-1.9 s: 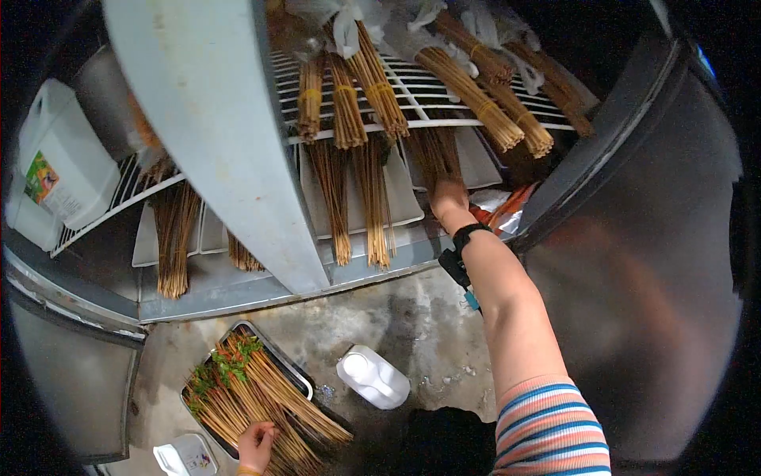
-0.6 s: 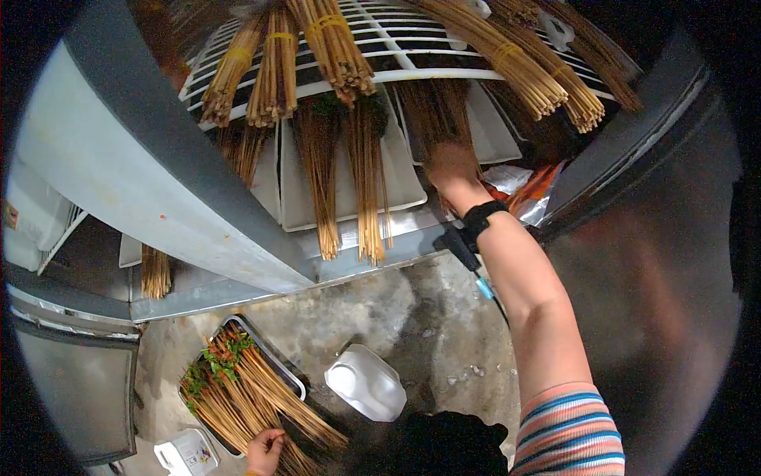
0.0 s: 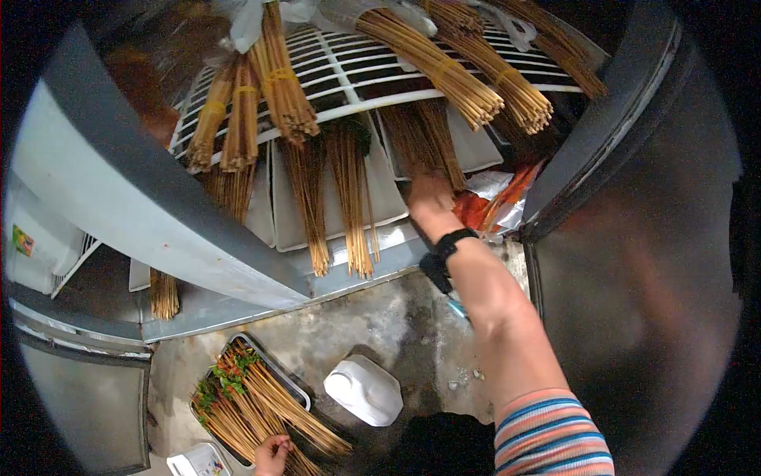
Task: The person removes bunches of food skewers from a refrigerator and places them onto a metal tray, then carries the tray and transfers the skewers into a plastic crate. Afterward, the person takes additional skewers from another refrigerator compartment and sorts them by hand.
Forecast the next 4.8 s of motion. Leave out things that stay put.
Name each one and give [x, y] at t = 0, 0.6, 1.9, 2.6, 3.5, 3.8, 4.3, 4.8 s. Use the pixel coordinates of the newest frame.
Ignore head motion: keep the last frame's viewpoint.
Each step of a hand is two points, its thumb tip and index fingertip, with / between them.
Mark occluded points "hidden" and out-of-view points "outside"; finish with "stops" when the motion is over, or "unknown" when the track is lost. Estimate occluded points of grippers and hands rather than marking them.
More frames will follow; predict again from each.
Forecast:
bunch of meat and yellow pepper skewers: [413, 140] [407, 140] [409, 149] [436, 237] [296, 460] [265, 465] [305, 428] [256, 422]
single skewer with green herbs: hidden hidden hidden hidden outside outside [340, 447] [292, 458]
left hand: [286, 439]/[287, 438] [285, 444]/[285, 442] [285, 449]/[285, 443] [286, 446]/[287, 440] [321, 465]/[324, 457] [310, 457]/[319, 450] [306, 453]/[317, 445] [302, 450]/[313, 443]
right hand: [418, 181]/[420, 163] [396, 167]/[405, 159] [399, 178]/[416, 176] [457, 301]/[453, 309] outside outside outside outside

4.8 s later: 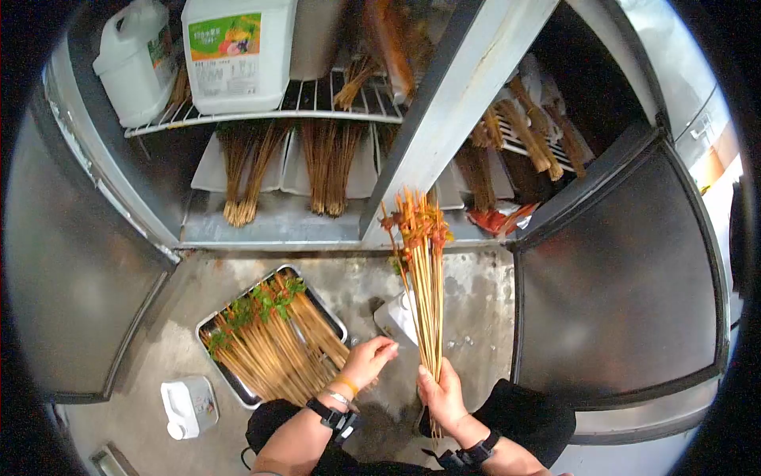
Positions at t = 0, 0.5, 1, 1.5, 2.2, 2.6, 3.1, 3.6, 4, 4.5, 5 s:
bunch of meat and yellow pepper skewers: [424, 280] [332, 321] [335, 335] [338, 328] [299, 320] [308, 402] [280, 413] [271, 394] [242, 426] [218, 439] [257, 425]
single skewer with green herbs: [401, 340] [358, 351] [356, 359] [379, 338] [292, 349] [270, 357] [285, 360] hidden hidden hidden hidden
left hand: [394, 343]/[395, 343] [371, 348]/[374, 340] [376, 368]/[372, 355] [376, 368]/[377, 357] [352, 367]/[339, 357] [365, 402]/[351, 387] [366, 411]/[357, 387] [372, 410]/[374, 389] [348, 426]/[345, 404] [311, 440]/[305, 414] [342, 426]/[339, 402]
right hand: [421, 367]/[424, 367] [376, 393]/[370, 397] [361, 357]/[367, 355] [380, 333]/[380, 334] [297, 359]/[297, 351] [271, 356]/[269, 354] [285, 357]/[283, 354] [326, 343]/[326, 336] [262, 372]/[258, 364] [229, 366]/[227, 357] [292, 319]/[291, 311]

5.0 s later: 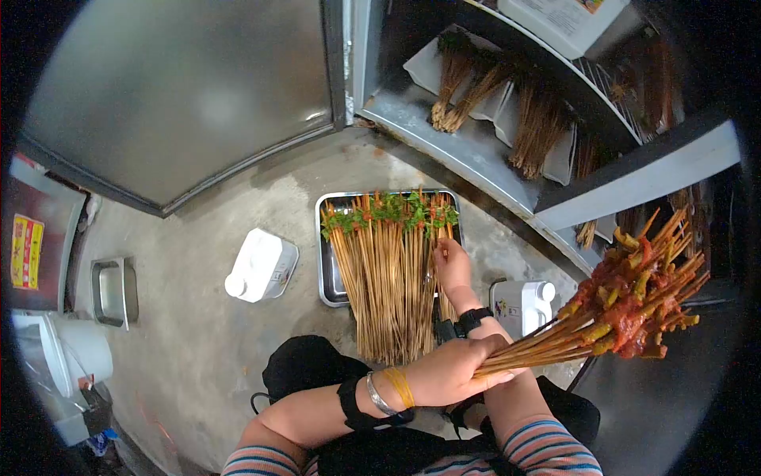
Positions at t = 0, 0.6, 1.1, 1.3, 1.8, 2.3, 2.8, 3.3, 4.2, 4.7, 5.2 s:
bunch of meat and yellow pepper skewers: [571, 333] [453, 212] [427, 209] [391, 211] [396, 210] [434, 246] [400, 250] [406, 253] stops
left hand: [509, 375]/[508, 349] [493, 265]/[493, 264] [480, 245]/[480, 243] [476, 247]/[474, 241] [474, 252]/[472, 250] [507, 330]/[518, 308] [447, 299]/[439, 288] [535, 237]/[543, 224] [698, 142]/[698, 124] [692, 147]/[691, 123] [705, 174]/[704, 148]
right hand: [441, 246]/[444, 238] [446, 343]/[441, 324] [493, 321]/[457, 317] [496, 313]/[474, 300] [468, 311]/[480, 288] [431, 316]/[436, 307] [413, 335]/[418, 331] [632, 318]/[627, 330] [654, 246]/[652, 245] stops

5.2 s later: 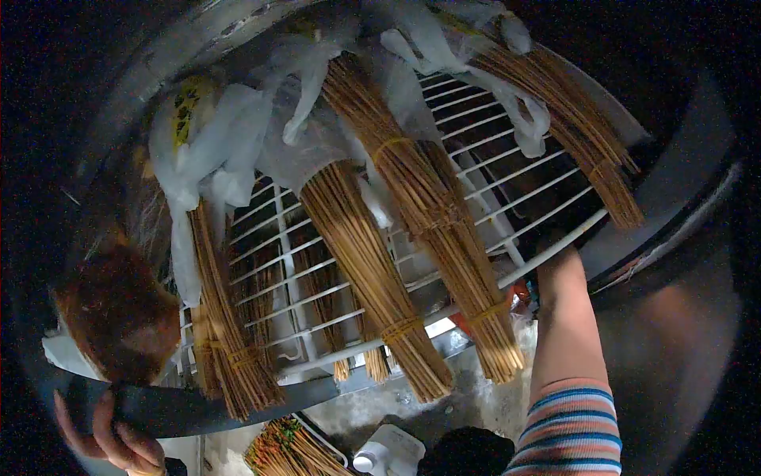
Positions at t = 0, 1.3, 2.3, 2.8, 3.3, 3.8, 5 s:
bunch of red meat skewers: hidden hidden hidden [433, 263] [418, 333] [330, 403] [310, 408]
left hand: [115, 428]/[88, 389] [106, 416]/[84, 387] [121, 418]/[99, 387] [107, 401]/[91, 369] outside [378, 447]/[375, 429] [339, 458]/[340, 440]
right hand: [520, 173]/[523, 172] [514, 165]/[517, 163] [502, 158]/[507, 154] [422, 261]/[416, 250] [434, 392]/[449, 373] outside/[379, 454] [346, 410]/[343, 399]

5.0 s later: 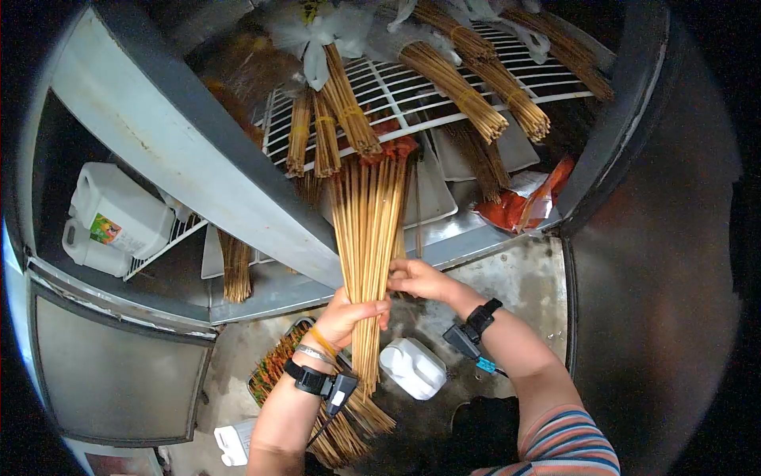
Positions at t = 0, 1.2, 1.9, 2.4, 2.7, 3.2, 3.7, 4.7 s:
bunch of red meat skewers: [366, 238] [268, 394] [245, 384] [280, 399] [289, 403] [307, 375] stops
left hand: [385, 302]/[386, 286] [320, 451]/[323, 437] [284, 431]/[283, 421] [323, 450]/[301, 419] [315, 452]/[299, 430] [313, 455]/[306, 442] [313, 450]/[309, 439] [321, 453]/[318, 446]
right hand: [386, 279]/[383, 272] [283, 445]/[291, 429] [249, 452]/[274, 407] [281, 433]/[285, 417] [297, 423]/[300, 406] [321, 398]/[317, 368] [314, 396]/[316, 371] [334, 365]/[339, 364]

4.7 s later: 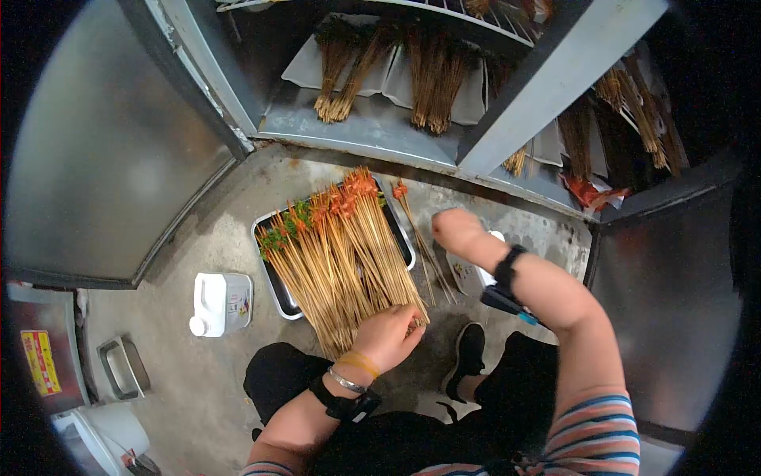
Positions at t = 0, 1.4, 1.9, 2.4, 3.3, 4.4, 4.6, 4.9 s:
small white plastic jug: [473, 269] [473, 269] [473, 269] [489, 265] [390, 96] [381, 86] stops
small white plastic jug: [222, 303] [222, 303] [222, 303] [222, 303] [222, 303] [225, 286] [234, 199] [279, 89]
left hand: [420, 327]/[414, 317] [419, 324]/[414, 314] [418, 314]/[411, 305] [418, 325]/[413, 312] [383, 323]/[374, 312] [200, 264]/[201, 267] [198, 165]/[201, 175] [259, 64]/[257, 61]
right hand: [442, 229]/[443, 231] [371, 265]/[375, 254] [493, 268]/[506, 260] [498, 256]/[508, 257] [399, 65]/[416, 60] [416, 64]/[415, 47] stops

